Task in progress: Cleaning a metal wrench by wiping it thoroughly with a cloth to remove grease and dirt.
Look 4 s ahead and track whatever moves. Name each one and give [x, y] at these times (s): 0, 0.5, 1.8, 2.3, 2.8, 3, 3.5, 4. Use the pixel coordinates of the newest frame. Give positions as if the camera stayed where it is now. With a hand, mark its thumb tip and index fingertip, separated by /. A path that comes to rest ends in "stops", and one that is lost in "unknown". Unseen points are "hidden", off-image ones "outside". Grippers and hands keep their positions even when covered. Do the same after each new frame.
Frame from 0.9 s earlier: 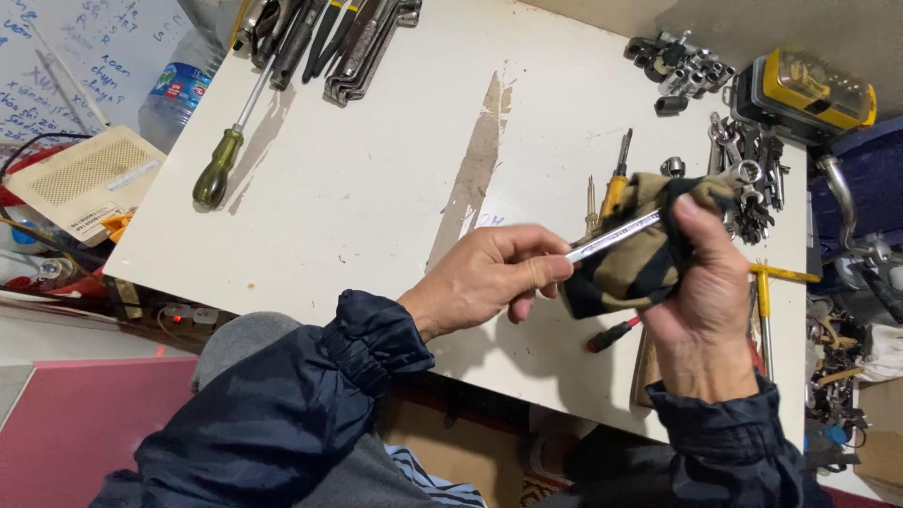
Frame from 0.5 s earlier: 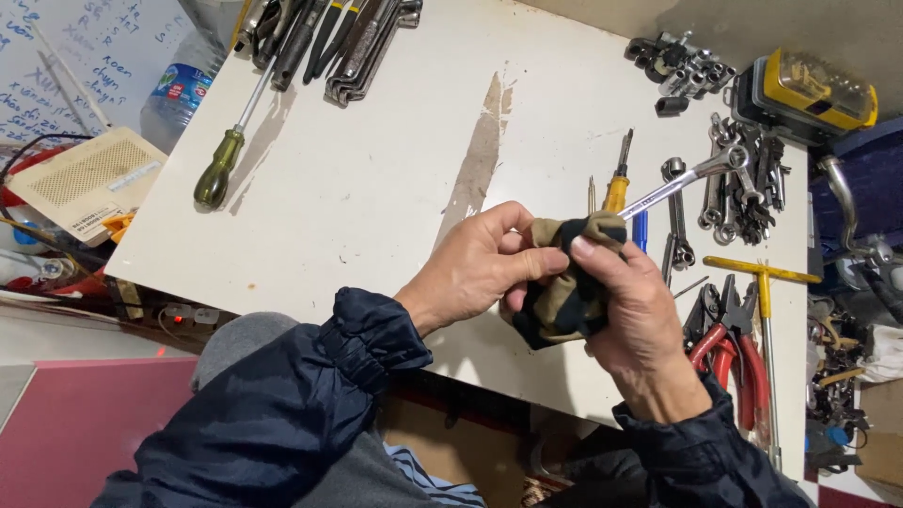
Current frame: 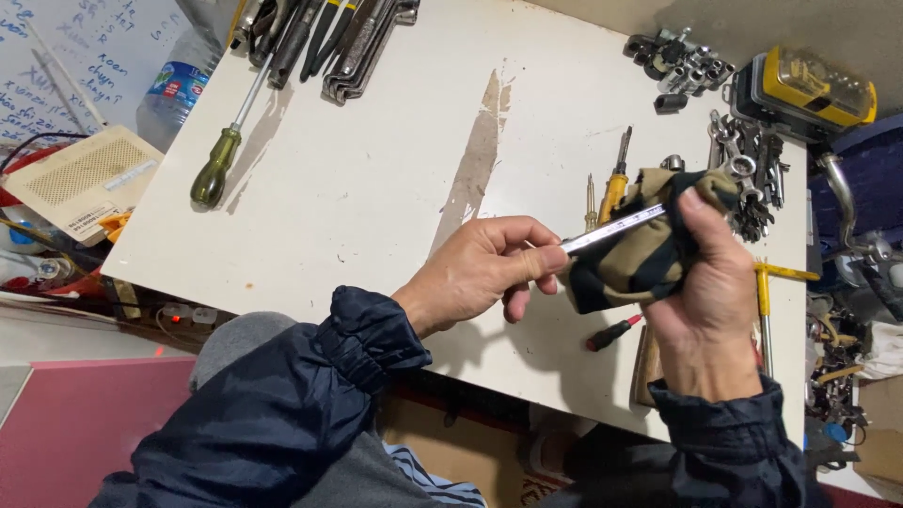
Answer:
silver metal wrench: [628, 223] [618, 217] [623, 209] [595, 225] [585, 252] [585, 251] [574, 259] [593, 263]
khaki and black cloth: [642, 251] [611, 258] [577, 270] [662, 220] [636, 247] [635, 248] [619, 249] [641, 266]
left hand: [565, 256]/[565, 267] [550, 228]/[559, 264] [554, 232]/[552, 271] [549, 241]/[546, 270] [561, 262]/[554, 289] [570, 266]/[565, 289] [553, 269]/[559, 280] [568, 269]/[569, 279]
right hand: [681, 198]/[679, 178] [637, 207]/[625, 182] [568, 239]/[562, 239] [721, 181]/[690, 150] [635, 223]/[660, 198] [635, 217]/[662, 200] [588, 242]/[601, 217] [645, 215]/[648, 210]

